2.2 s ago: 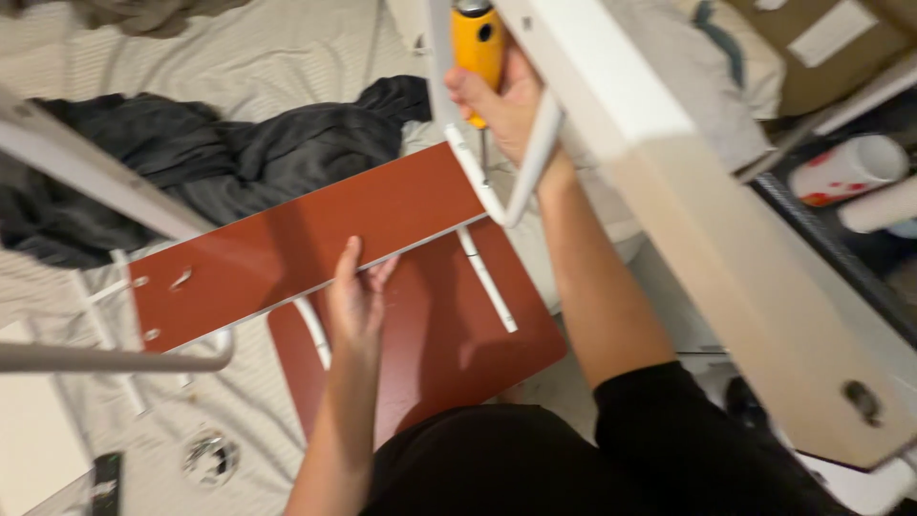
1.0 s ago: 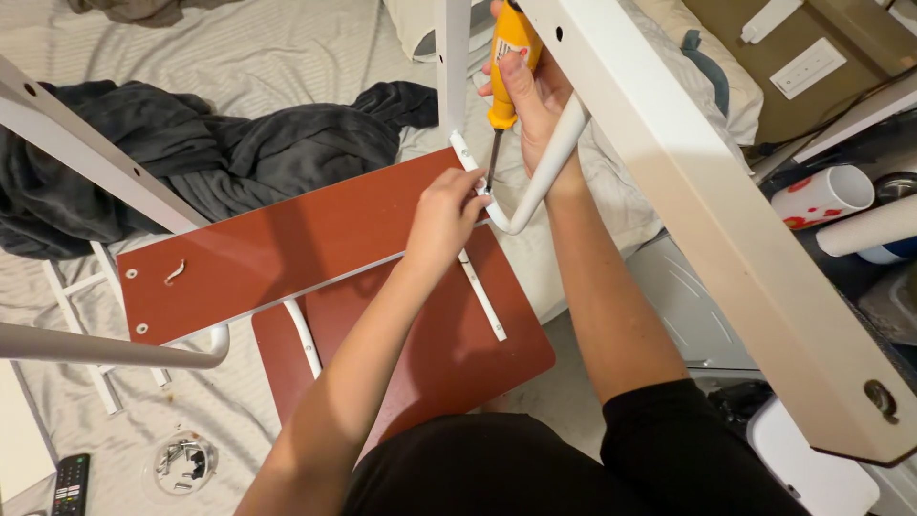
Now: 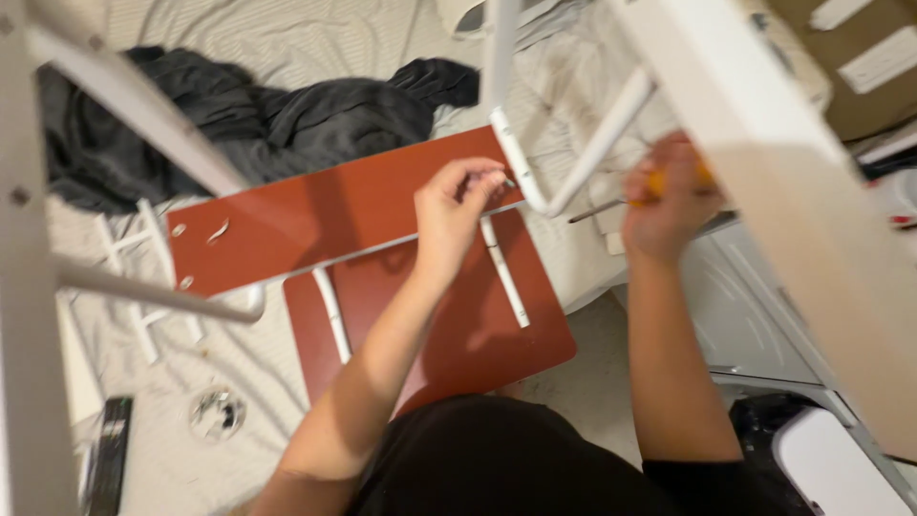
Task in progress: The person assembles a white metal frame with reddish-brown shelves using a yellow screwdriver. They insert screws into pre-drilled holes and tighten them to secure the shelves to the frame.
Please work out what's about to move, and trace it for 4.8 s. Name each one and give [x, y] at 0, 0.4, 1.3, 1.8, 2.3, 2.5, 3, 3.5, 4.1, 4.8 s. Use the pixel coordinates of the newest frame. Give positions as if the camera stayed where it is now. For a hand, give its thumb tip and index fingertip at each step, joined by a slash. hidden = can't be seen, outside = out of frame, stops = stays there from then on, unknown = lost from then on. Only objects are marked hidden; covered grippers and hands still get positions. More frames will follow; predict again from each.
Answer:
yellow screwdriver: [662, 183] [624, 287] [258, 386] [235, 397] [229, 395] [218, 397] [230, 393] [227, 396] [282, 372] [520, 292]
small metal screw: [509, 182] [370, 272] [123, 415] [183, 403] hidden hidden hidden hidden hidden hidden
left hand: [498, 178]/[496, 168] [373, 269]/[374, 255] [160, 389]/[160, 375] [206, 394]/[205, 387] [246, 399]/[245, 399] [246, 400]/[244, 400] [252, 408]/[250, 410] [260, 410]/[257, 407] [279, 351]/[281, 344] [425, 278]/[432, 270]
right hand: [683, 144]/[687, 138] [607, 277]/[620, 256] [264, 415]/[241, 377] [244, 424]/[220, 389] [236, 418]/[213, 388] [230, 417]/[209, 387] [239, 417]/[214, 386] [237, 418]/[212, 387] [288, 392]/[274, 359] [515, 303]/[524, 276]

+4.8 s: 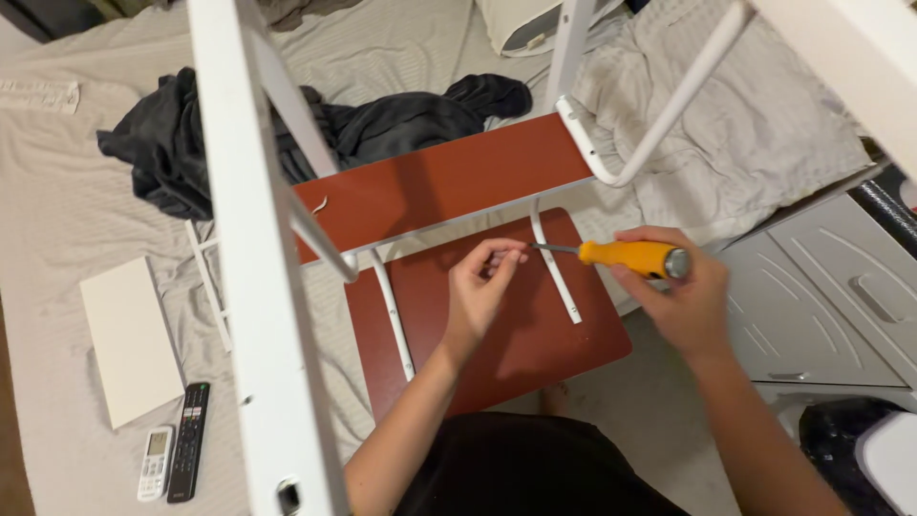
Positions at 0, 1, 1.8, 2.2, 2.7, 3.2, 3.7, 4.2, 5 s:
yellow screwdriver: [623, 255] [678, 37] [644, 28] [630, 7] outside outside [619, 17] [629, 4] [627, 18]
left hand: [514, 255]/[519, 248] [579, 139]/[530, 94] [536, 127]/[507, 142] stops
right hand: [618, 267]/[627, 239] [712, 2]/outside outside outside outside outside outside outside outside

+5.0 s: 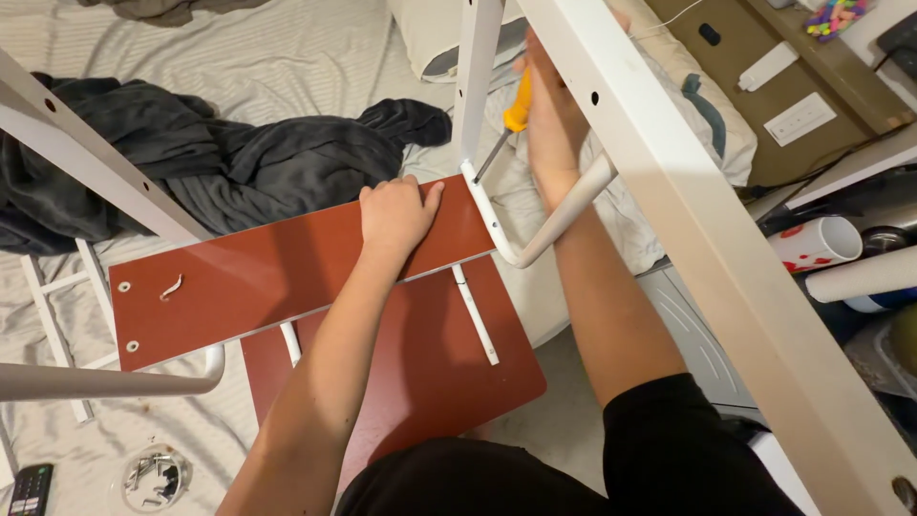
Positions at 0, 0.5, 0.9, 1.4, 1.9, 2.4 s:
yellow screwdriver: [520, 105] [524, 106] [504, 83] [514, 95] [501, 86] [517, 92]
right hand: [525, 43]/[535, 29] [529, 38]/[536, 38] [509, 51]/[521, 18] [511, 37]/[529, 18] [507, 47]/[497, 35] [504, 48]/[532, 25]

